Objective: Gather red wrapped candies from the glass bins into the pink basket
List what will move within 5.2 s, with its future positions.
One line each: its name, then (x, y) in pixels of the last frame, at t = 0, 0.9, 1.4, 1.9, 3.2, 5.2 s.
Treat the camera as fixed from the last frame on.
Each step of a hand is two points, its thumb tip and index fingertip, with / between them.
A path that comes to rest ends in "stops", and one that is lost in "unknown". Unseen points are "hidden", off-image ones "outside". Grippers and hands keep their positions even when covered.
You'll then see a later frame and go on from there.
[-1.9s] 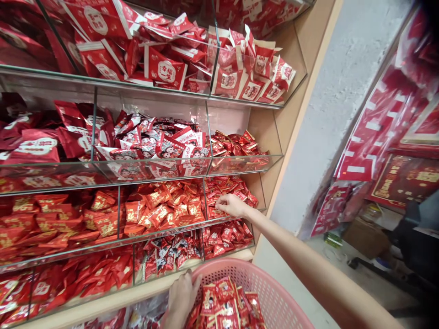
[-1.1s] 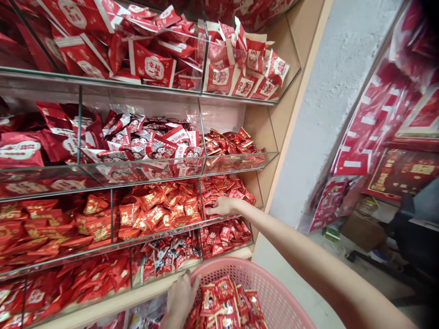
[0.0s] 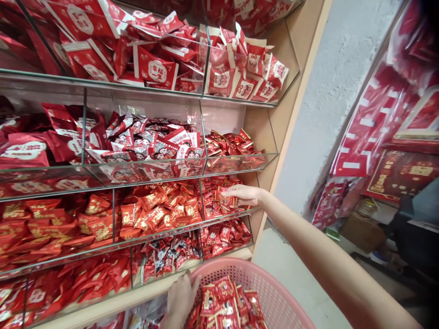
pink plastic basket: (243, 298) (242, 299) (242, 301) (242, 305) (242, 321) (240, 316)
small bunch of red wrapped candies: (228, 197) (223, 199) (217, 205) (227, 207) hidden (247, 292)
right hand: (222, 194)/(223, 198) (214, 208)/(218, 203) (208, 215)/(215, 206) (218, 209)/(224, 205) unknown

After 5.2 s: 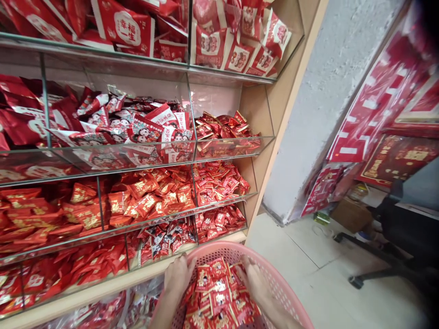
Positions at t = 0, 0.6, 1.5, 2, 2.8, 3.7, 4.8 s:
pink plastic basket: (232, 292) (232, 282) (229, 282) (229, 282) (228, 284) (227, 283) (230, 304)
red and gold wrapped candies: hidden hidden hidden hidden (199, 187) (221, 208) (220, 261)
left hand: (194, 257)/(186, 260) (193, 257)/(186, 259) (193, 257)/(186, 260) (193, 257)/(186, 260) (193, 258)/(186, 261) (193, 259)/(185, 262) (229, 270)/(220, 244)
right hand: (241, 267)/(240, 262) (203, 186)/(200, 183) (198, 188)/(194, 182) (196, 187)/(194, 187) (198, 184)/(201, 191) (233, 203)/(235, 212) (226, 261)/(222, 255)

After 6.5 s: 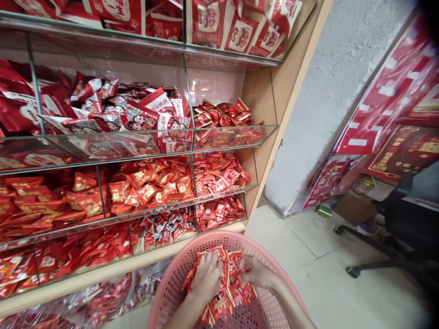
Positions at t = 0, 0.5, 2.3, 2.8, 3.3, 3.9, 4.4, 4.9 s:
left hand: (218, 277)/(222, 269) (230, 281)/(230, 277) (233, 284)/(226, 293) (228, 278)/(224, 287) (226, 278)/(224, 286) (229, 279)/(226, 286) (230, 281)/(227, 286) (231, 282)/(227, 287)
right hand: (242, 279)/(243, 268) (245, 285)/(240, 276) (197, 184)/(203, 177) (196, 185)/(200, 170) (198, 177)/(205, 172) (193, 178)/(201, 170) (199, 185)/(204, 171) (210, 193)/(204, 183)

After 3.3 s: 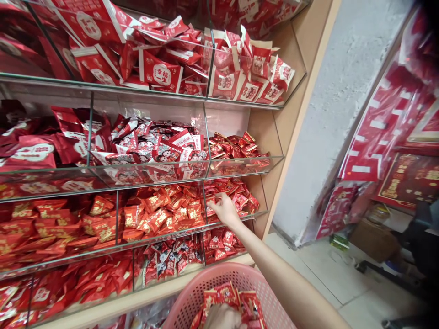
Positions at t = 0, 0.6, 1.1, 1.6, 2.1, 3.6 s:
pink plastic basket: (231, 302) (231, 302) (231, 302) (231, 302) (231, 302) (238, 327)
few red wrapped candies: hidden hidden hidden (218, 208) (224, 212) (253, 280)
left hand: (240, 326)/outside (242, 327)/outside outside outside outside (203, 271)/(200, 285)
right hand: (209, 202)/(215, 197) (203, 202)/(211, 194) (209, 209)/(214, 195) (221, 219)/(214, 208) (239, 216)/(229, 215) (258, 293)/(248, 277)

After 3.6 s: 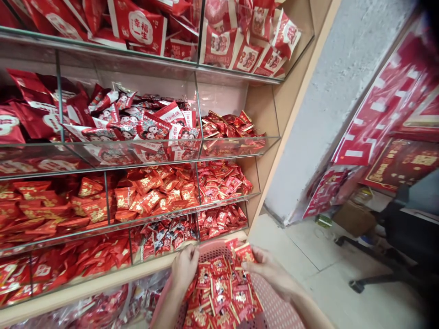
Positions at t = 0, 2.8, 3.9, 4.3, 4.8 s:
pink plastic basket: (228, 291) (228, 291) (229, 280) (227, 275) (227, 276)
few red wrapped candies: (241, 253) (233, 265) hidden hidden hidden
right hand: (245, 264)/(238, 251) (232, 267)/(231, 259) (220, 191)/(217, 181) (210, 196)/(206, 179) (211, 186)/(207, 181)

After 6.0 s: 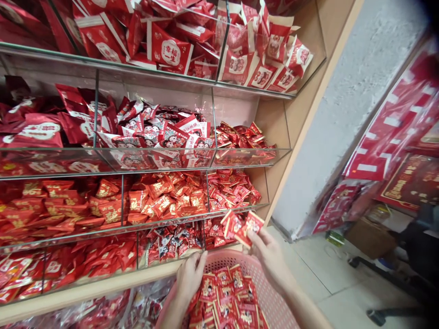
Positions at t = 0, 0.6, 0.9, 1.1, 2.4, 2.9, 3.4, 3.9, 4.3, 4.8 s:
pink plastic basket: (235, 295) (237, 303) (237, 303) (237, 303) (235, 311) stops
handful of red candy packets: (242, 227) (229, 261) (229, 267) (230, 277) (224, 275) hidden hidden hidden hidden hidden
left hand: (206, 254)/(205, 266) (224, 267)/(225, 253) (225, 267)/(225, 268) (228, 271)/(228, 277) (200, 254)/(204, 254) stops
right hand: (248, 233)/(242, 225) (236, 264)/(233, 263) (236, 269)/(232, 265) unknown

